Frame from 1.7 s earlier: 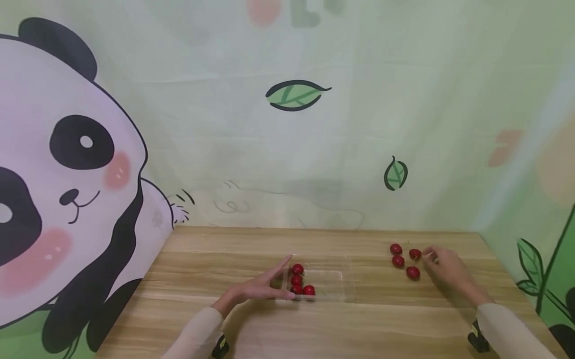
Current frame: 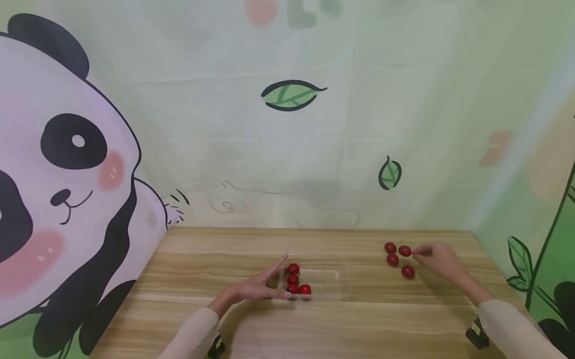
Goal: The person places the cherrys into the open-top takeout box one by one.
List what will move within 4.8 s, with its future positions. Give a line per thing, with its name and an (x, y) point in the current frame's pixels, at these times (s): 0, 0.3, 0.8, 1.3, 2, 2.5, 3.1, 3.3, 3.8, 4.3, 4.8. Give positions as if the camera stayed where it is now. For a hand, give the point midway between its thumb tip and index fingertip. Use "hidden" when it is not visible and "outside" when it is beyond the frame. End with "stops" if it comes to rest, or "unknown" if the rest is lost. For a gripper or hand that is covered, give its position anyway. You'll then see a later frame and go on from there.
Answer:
red cherry: (404, 250) (393, 252) (362, 252) (337, 254) (311, 271) (307, 276) (306, 276) (305, 275) (308, 271) stops
right hand: (399, 251) (386, 251) (360, 249) (337, 252) (314, 266) (309, 271) (309, 271) (310, 269) (318, 264) (359, 251) (384, 238)

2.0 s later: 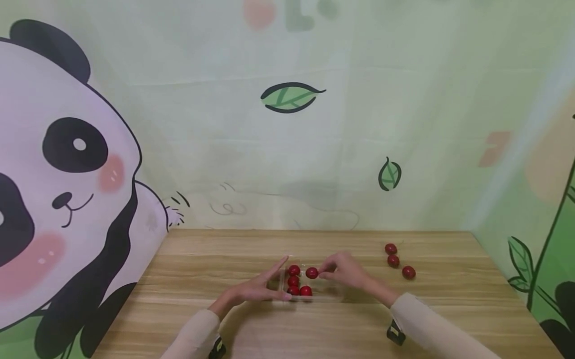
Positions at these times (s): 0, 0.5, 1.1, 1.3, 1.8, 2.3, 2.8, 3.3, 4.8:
right hand: (314, 268) (310, 272) (309, 272) (311, 270) (319, 265) (360, 252) (384, 239) (383, 240) (389, 250)

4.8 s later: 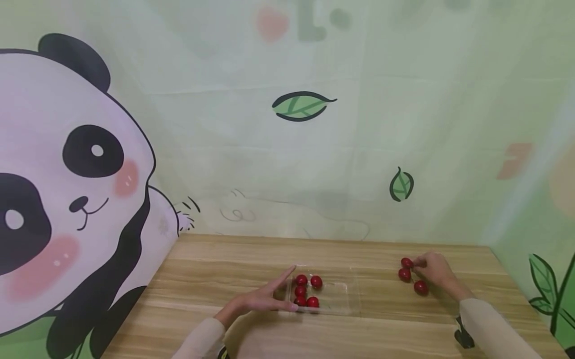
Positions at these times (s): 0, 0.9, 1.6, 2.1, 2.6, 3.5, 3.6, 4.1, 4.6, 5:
red cherry: (407, 263) (407, 256) (377, 260) (347, 266) (327, 279) (319, 293) stops
right hand: (400, 261) (402, 257) (374, 256) (347, 263) (329, 274) (322, 281) (322, 283) (318, 283) (340, 270) (377, 258)

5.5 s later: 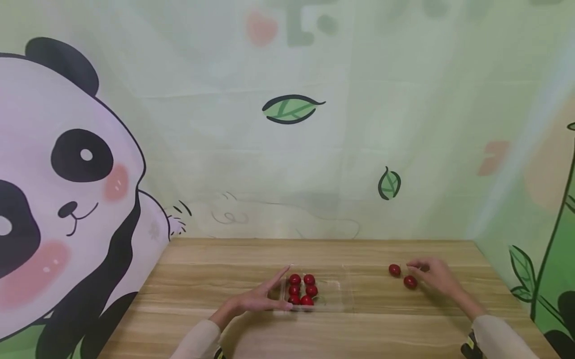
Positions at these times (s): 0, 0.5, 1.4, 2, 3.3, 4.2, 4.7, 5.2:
red cherry: (394, 270) (394, 270) (393, 269) (396, 266) (350, 264) (323, 294) (322, 300) (320, 301)
right hand: (395, 262) (392, 264) (388, 266) (390, 264) (349, 260) (323, 287) (323, 293) (322, 288)

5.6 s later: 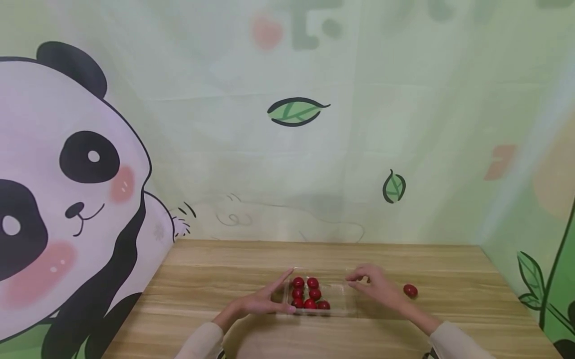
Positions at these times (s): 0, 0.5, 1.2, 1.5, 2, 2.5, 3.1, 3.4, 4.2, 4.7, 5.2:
red cherry: (411, 290) (411, 290) (411, 290) (411, 290) (411, 290) (408, 290) (408, 291) (404, 291) (367, 279) (340, 277) (328, 281)
right hand: (340, 274) (373, 268) (401, 271) (403, 274) (400, 280) (399, 284) (401, 285) (398, 285) (364, 273) (340, 271) (330, 274)

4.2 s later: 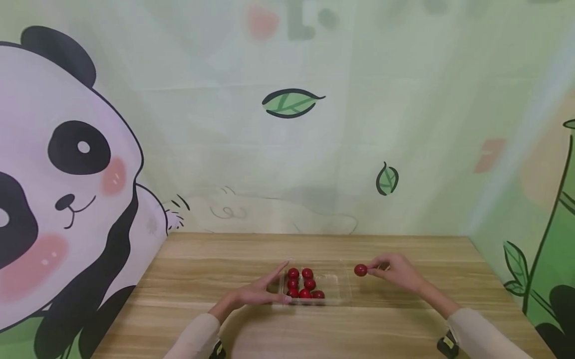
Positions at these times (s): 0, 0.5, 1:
red cherry: (360, 269) (334, 268) (323, 272)
right hand: (357, 264) (334, 263) (324, 266)

